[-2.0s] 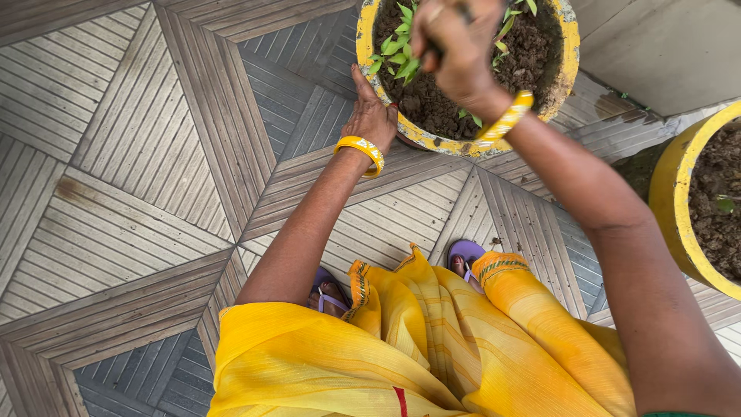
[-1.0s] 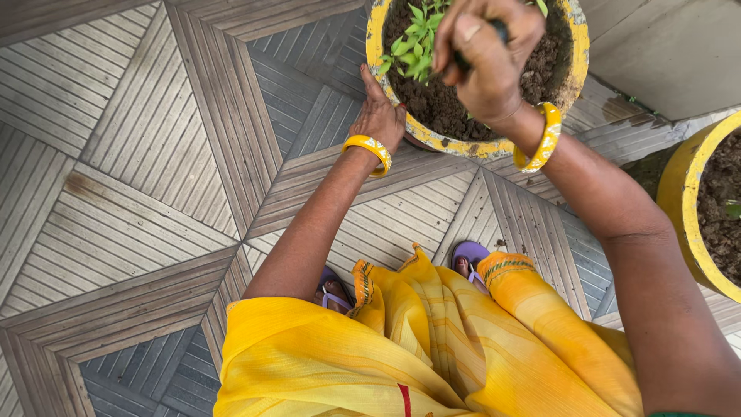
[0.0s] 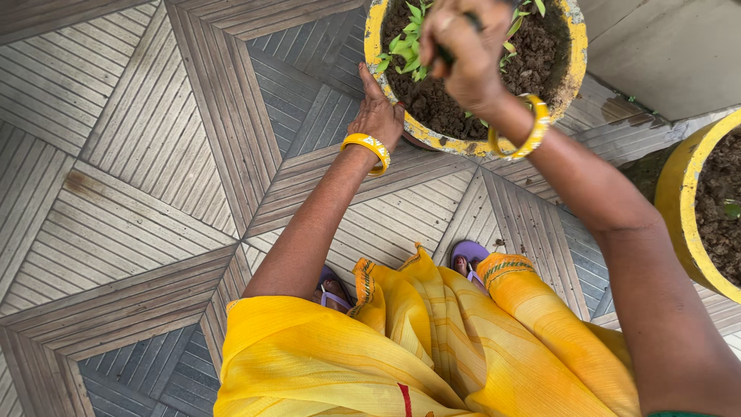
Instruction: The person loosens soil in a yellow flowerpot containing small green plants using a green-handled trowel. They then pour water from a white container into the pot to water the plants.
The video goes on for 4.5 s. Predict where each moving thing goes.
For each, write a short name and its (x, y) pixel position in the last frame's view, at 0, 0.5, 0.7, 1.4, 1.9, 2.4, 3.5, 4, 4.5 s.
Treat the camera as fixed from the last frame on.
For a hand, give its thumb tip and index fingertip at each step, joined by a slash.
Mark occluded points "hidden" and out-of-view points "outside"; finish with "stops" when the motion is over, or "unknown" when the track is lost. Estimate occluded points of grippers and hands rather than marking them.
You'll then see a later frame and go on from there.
green-handled trowel: (448, 49) (480, 45) (447, 44) (482, 74) (469, 49) (476, 34) (582, 47) (599, 66) (562, 59)
left hand: (401, 107)/(356, 63) (402, 105)/(358, 60) (401, 107)/(356, 63) (398, 107)/(353, 64) (395, 109)/(351, 65) (396, 111)/(351, 69) (386, 118)/(348, 75) (379, 118)/(359, 75) (381, 116)/(371, 72)
right hand: (445, 12)/(439, 43) (471, 5)/(459, 41) (440, 11)/(433, 40) (485, 25)/(475, 58) (472, 9)/(455, 38) outside/(462, 14) outside/(605, 12) (612, 62)/(606, 57) (576, 52)/(572, 48)

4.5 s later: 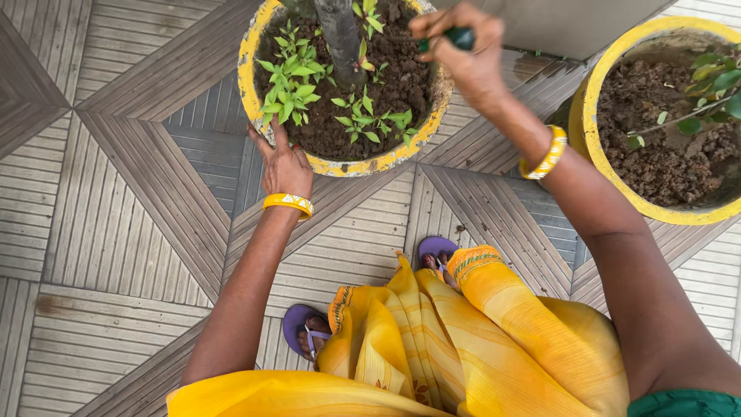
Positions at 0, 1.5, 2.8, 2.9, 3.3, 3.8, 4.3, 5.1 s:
green-handled trowel: (428, 44) (453, 82) (381, 118) (373, 118) (348, 115) (382, 96) (447, 58) (473, 132)
left hand: (295, 146)/(268, 108) (307, 143)/(247, 114) (306, 141)/(248, 106) (306, 142)/(251, 108) (309, 143)/(253, 108) (310, 143)/(256, 108) (306, 142)/(254, 109) (326, 174)/(283, 131)
right hand: (438, 33)/(432, 32) (469, 72)/(461, 83) (384, 110)/(386, 112) (369, 116)/(371, 114) (346, 113)/(346, 112) (389, 88)/(390, 91) (455, 37)/(450, 39) (493, 154)/(493, 135)

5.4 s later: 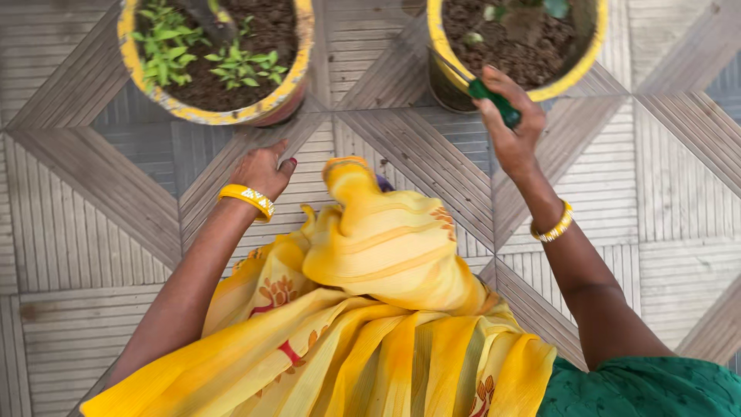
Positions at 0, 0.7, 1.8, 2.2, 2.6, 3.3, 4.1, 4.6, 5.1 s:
green-handled trowel: (475, 87) (537, 79) (397, 51) (384, 38) (379, 68) (282, 113) (279, 123) (280, 140) (284, 151)
white and maroon plastic container: hidden hidden hidden outside outside (376, 20) (375, 43) outside outside
left hand: (294, 163)/(284, 140) (310, 172)/(307, 162) (378, 48)/(403, 54) (399, 62)/(394, 38) (381, 102)/(377, 71) (286, 167)/(271, 133) (272, 175)/(258, 134) (276, 182)/(263, 146) (283, 194)/(267, 150)
right hand: (484, 101)/(486, 85) (552, 77)/(553, 64) (395, 113)/(389, 69) outside outside (380, 6)/outside (345, 60)/(354, 42) (334, 1)/(334, 1) outside

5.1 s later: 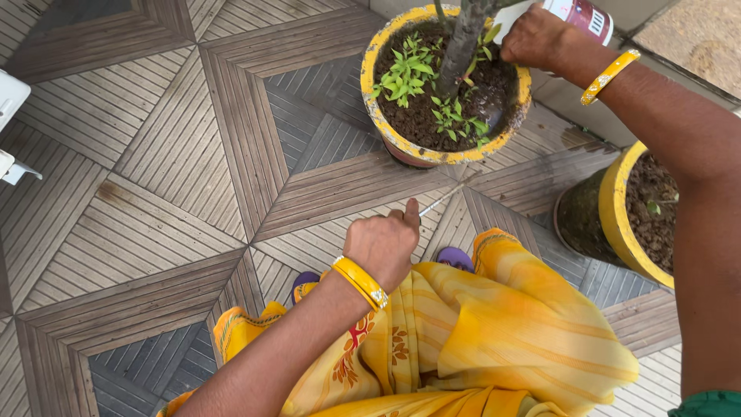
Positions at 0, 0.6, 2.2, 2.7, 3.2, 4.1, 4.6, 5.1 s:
green-handled trowel: (425, 211) (417, 203) (309, 167) (307, 160) (310, 163) (315, 159) stops
white and maroon plastic container: (564, 21) (559, 44) (376, 146) (361, 118) (345, 88) (400, 163) (401, 157) (395, 169)
left hand: (397, 246)/(409, 199) (390, 236)/(401, 189) (292, 202)/(282, 163) (290, 207)/(281, 155) (293, 208)/(286, 157) (294, 203)/(292, 153) (292, 204)/(288, 154) (290, 207)/(284, 152)
right hand: (540, 51)/(528, 54) (558, 30)/(561, 21) (387, 104)/(390, 116) unknown

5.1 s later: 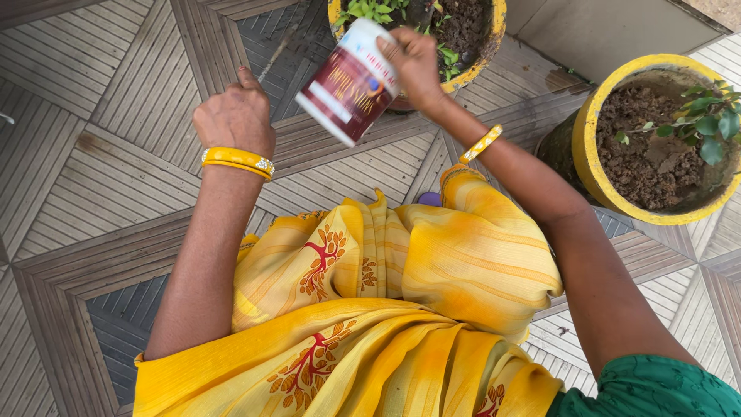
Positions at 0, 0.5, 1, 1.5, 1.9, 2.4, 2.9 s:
green-handled trowel: (266, 70) (259, 76) (256, 71) (260, 74) (263, 74) (329, 86) (256, 119)
white and maroon plastic container: (354, 83) (344, 54) (361, 83) (409, 71) (451, 61) (479, 98) (389, 121)
left hand: (251, 123)/(239, 65) (243, 116)/(231, 68) (242, 120)/(230, 68) (245, 121)/(232, 72) (245, 116)/(233, 71) (306, 110)/(295, 94) (262, 127)/(247, 121)
right hand: (376, 38)/(375, 49) (350, 8)/outside (381, 23)/(380, 33) unknown

